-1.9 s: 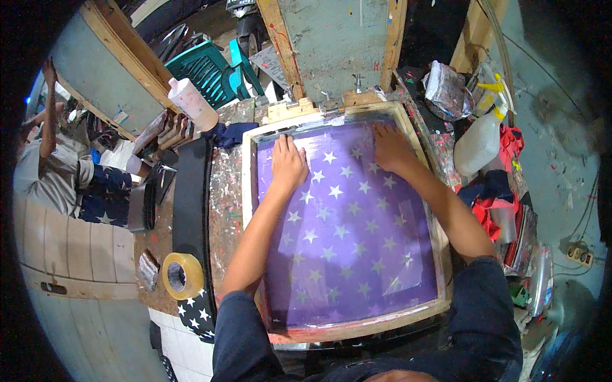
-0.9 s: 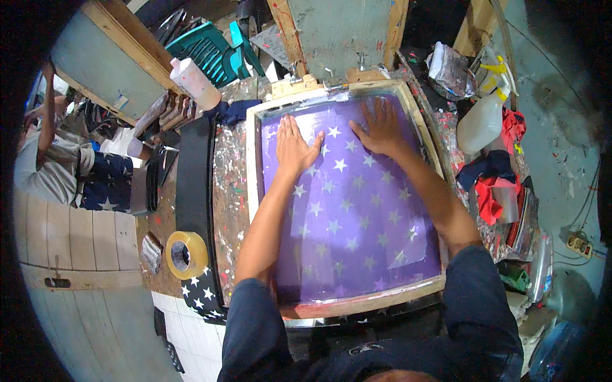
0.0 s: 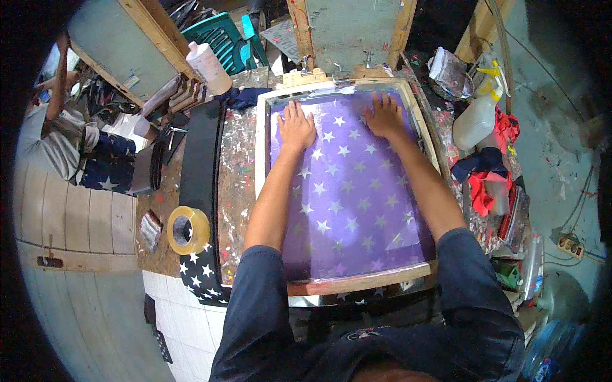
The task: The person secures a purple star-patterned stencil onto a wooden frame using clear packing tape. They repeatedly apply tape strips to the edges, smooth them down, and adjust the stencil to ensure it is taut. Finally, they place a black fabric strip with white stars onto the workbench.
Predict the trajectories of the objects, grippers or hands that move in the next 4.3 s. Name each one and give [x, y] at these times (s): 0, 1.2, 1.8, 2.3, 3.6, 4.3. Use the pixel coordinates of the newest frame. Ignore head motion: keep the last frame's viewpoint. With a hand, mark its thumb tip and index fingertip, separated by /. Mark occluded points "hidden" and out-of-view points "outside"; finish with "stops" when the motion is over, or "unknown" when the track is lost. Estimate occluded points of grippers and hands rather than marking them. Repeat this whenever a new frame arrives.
left hand: [311, 116]/[296, 101] [322, 177]/[314, 155] [328, 187]/[322, 169] [342, 295]/[329, 273] [338, 292]/[325, 269] [337, 295]/[320, 269]
right hand: [363, 108]/[376, 93] [373, 168]/[375, 143] [370, 176]/[373, 149] [375, 282]/[388, 264] [400, 276]/[412, 258] [417, 273]/[434, 250]

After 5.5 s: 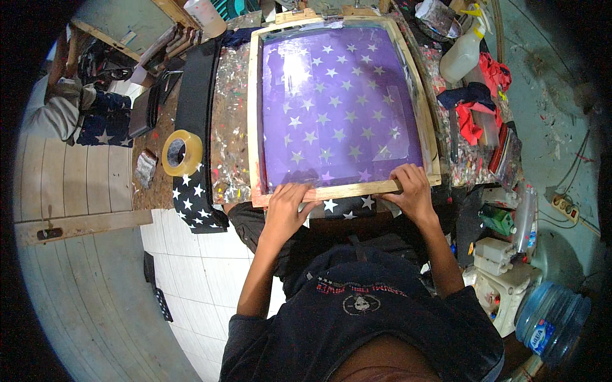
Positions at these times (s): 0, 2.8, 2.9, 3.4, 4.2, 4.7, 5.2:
wooden screen frame with purple star stencil: [337, 100] outside stops
navy blue rag: [237, 37] [227, 43] [228, 41] [225, 39] [222, 37] [229, 43] [229, 43]
left hand: [316, 203]/[310, 187] [232, 53]/[229, 51] [233, 50]/[229, 46] [237, 47]/[228, 47] [243, 37]/[237, 30] [351, 72]/[350, 53] [350, 73]/[350, 56]
right hand: [381, 195]/[395, 179] outside outside [419, 27]/[427, 17] [415, 25]/[425, 15] [358, 58]/[365, 39] [357, 62]/[364, 43]

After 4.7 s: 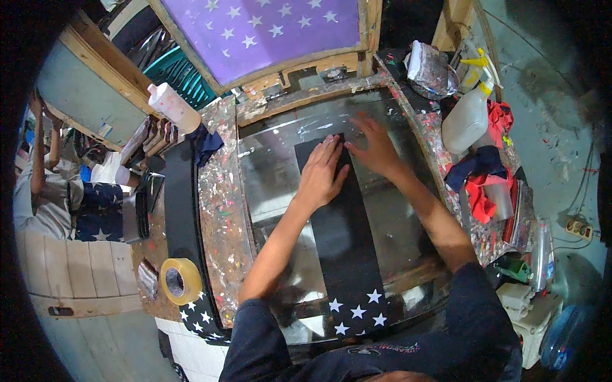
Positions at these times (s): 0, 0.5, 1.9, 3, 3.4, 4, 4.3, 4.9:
right hand: [350, 145]/[354, 119] [350, 149]/[354, 123] [352, 146]/[345, 128] [350, 146]/[343, 129] [353, 145]/[343, 129] [346, 138]/[333, 132] [350, 131]/[340, 130] [340, 132]/[325, 123]

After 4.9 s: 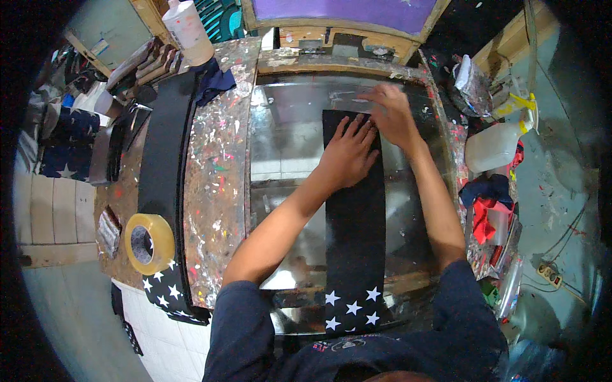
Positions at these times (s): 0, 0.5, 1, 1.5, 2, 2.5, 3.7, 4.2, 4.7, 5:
right hand: [371, 112]/[359, 97] [380, 127]/[374, 112] [372, 117]/[366, 101] [331, 127]/[326, 113] [332, 127]/[326, 113] [332, 124]/[327, 111] [386, 127]/[382, 112] [381, 134]/[381, 122] [450, 87]/[466, 81] [449, 88]/[465, 83]

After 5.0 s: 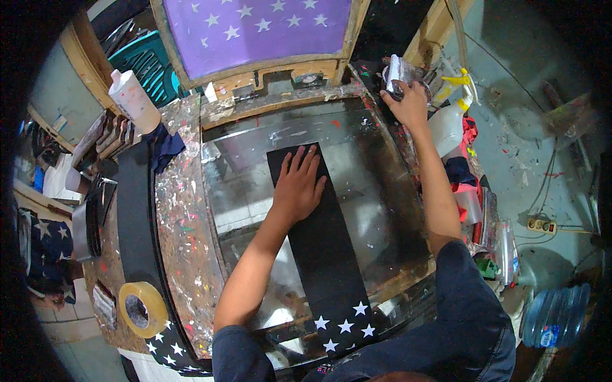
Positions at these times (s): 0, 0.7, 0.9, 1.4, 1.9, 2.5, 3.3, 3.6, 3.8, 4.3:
right hand: [383, 93]/[398, 83] [301, 155]/[293, 142] [302, 156]/[294, 143] [303, 153]/[292, 145] [298, 152]/[281, 148] [307, 146]/[291, 143] [378, 100]/[384, 83] [393, 98]/[405, 85] [390, 98]/[400, 85] [360, 137]/[361, 119]

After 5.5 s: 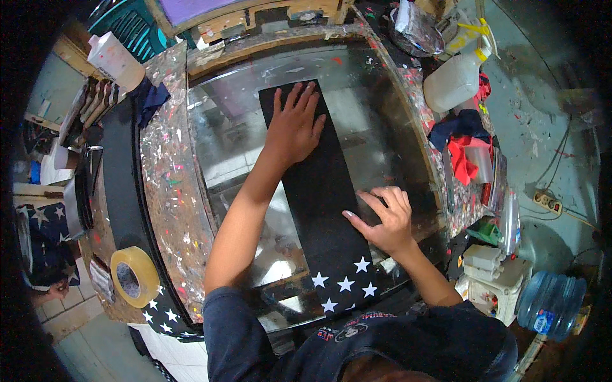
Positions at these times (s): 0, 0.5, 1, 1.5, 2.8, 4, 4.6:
right hand: [352, 214]/[363, 194] [352, 214]/[362, 196] [353, 216]/[362, 195] [354, 216]/[362, 195] [391, 38]/[405, 27] [319, 228]/[313, 208] [316, 236]/[310, 210]

